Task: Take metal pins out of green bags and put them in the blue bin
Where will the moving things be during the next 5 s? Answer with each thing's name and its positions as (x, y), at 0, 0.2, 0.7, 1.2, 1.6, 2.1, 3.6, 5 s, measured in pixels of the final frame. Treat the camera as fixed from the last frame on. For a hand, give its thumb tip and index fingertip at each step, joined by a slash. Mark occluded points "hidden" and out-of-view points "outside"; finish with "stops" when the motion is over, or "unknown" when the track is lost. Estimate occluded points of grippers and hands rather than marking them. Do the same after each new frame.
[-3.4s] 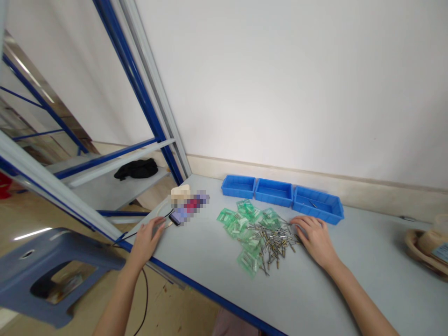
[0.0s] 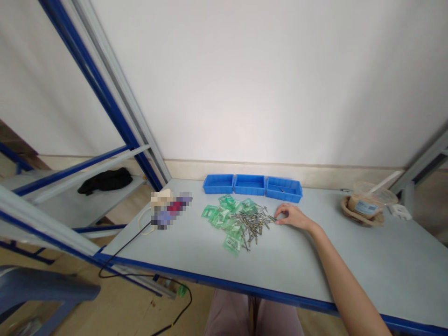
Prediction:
metal pin: (275, 220) (274, 218) (285, 204) (283, 206) (280, 204) (277, 205) (275, 206) (261, 205)
right hand: (276, 222)/(276, 218) (275, 218)/(275, 217) (284, 205)/(283, 203) (282, 206)/(283, 208) (280, 206)/(280, 206) (277, 205)/(277, 206) (276, 206)/(276, 207) (263, 207)/(262, 205)

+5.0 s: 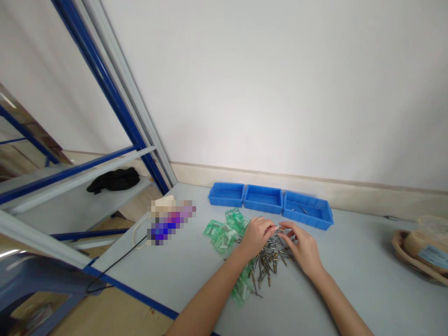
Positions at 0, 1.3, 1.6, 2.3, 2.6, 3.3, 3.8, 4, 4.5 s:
metal pin: (279, 230) (279, 230) (280, 230) (297, 195) hidden hidden hidden hidden hidden
metal pin: hidden hidden hidden hidden hidden (287, 238) (280, 234) (279, 232) (280, 230)
left hand: (276, 227)/(275, 233) (278, 228)/(276, 235) (278, 229)/(275, 239) (264, 214)/(265, 225) (262, 213)/(262, 226) (264, 216)/(262, 229) (277, 231)/(276, 223) (279, 235)/(279, 234) (278, 230)/(277, 228)
right hand: (281, 234)/(279, 228) (281, 234)/(279, 230) (282, 234)/(279, 226) (297, 196)/(297, 197) (290, 209)/(288, 207) (290, 238)/(288, 235) (287, 237)/(283, 239) (284, 231)/(280, 233) (283, 230)/(280, 233)

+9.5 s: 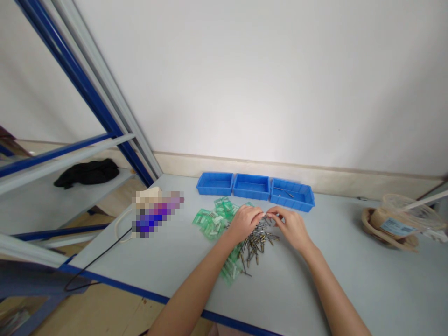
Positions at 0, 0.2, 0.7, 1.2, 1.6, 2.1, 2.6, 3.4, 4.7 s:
metal pin: hidden hidden hidden hidden hidden hidden (265, 229) (266, 215) (265, 214)
left hand: (264, 213)/(262, 220) (263, 213)/(260, 221) (261, 212)/(262, 218) (262, 212)/(260, 219) (261, 212)/(259, 221) (253, 203)/(252, 214) (255, 206)/(253, 216) (266, 220)/(263, 217) (263, 214)/(260, 216)
right hand: (269, 214)/(266, 216) (268, 215)/(266, 215) (268, 214)/(266, 213) (267, 215)/(266, 216) (267, 216)/(265, 218) (277, 194)/(278, 187) (268, 229)/(265, 230) (268, 216)/(266, 218) (269, 215)/(266, 218)

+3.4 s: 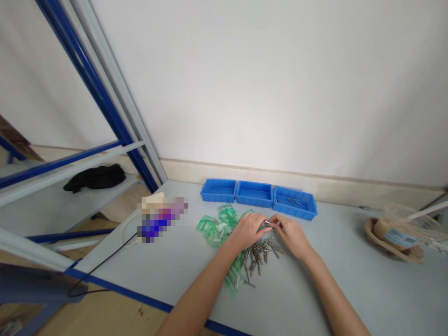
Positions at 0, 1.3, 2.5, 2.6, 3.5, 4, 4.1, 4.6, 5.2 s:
left hand: (269, 227)/(266, 224) (266, 221)/(263, 224) stops

